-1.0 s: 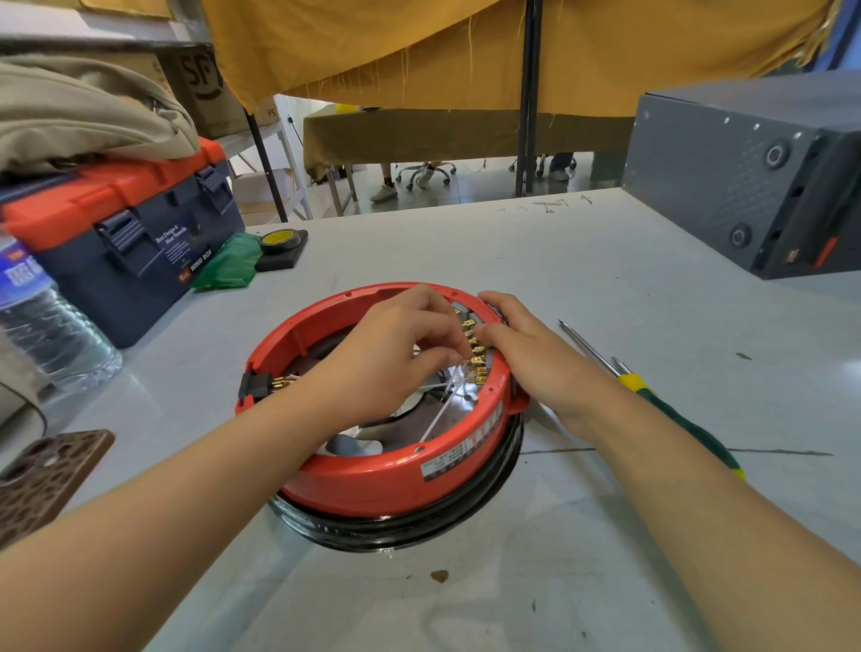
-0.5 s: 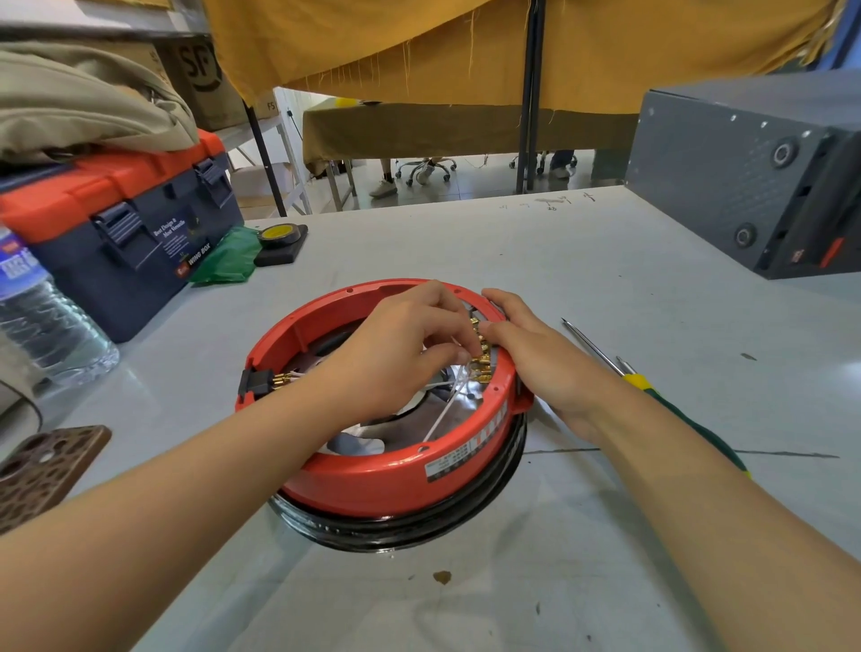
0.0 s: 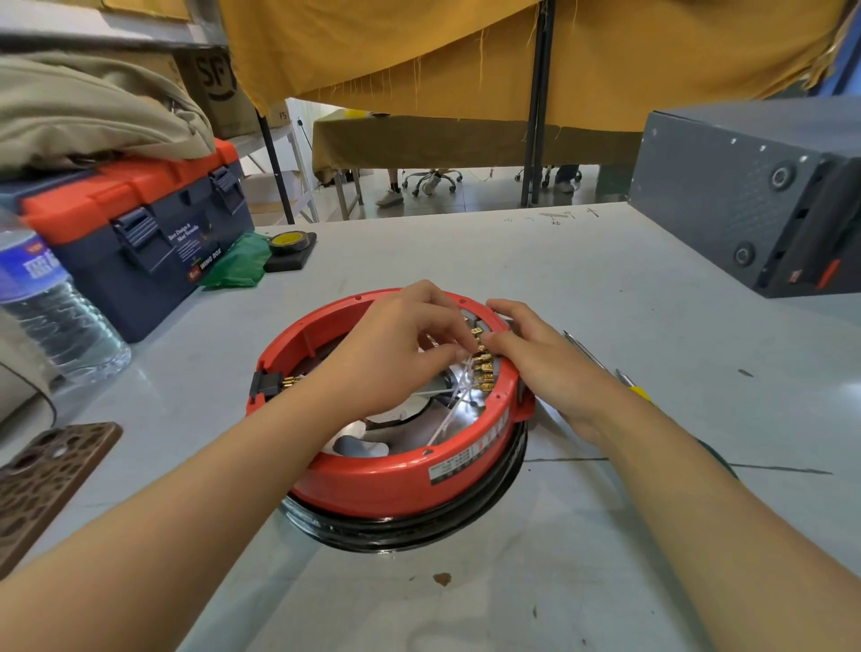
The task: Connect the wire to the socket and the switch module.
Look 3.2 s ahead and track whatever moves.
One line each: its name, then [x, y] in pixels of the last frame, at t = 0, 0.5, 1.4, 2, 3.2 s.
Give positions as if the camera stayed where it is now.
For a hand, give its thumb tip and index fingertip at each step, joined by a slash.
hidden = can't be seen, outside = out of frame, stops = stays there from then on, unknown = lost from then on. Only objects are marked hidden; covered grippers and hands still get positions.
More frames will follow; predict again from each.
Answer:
round red and black cooker base with wiring: [393, 414] [393, 408] [406, 304] [394, 284] [429, 381]
left hand: [465, 351]/[478, 353] [375, 352]/[367, 314] [320, 287]/[294, 226] [248, 248]/[330, 301] [310, 362]/[334, 378]
right hand: [482, 327]/[479, 295] [476, 326]/[493, 339] [472, 200]/[493, 152] [422, 325]/[355, 153] [543, 351]/[558, 320]

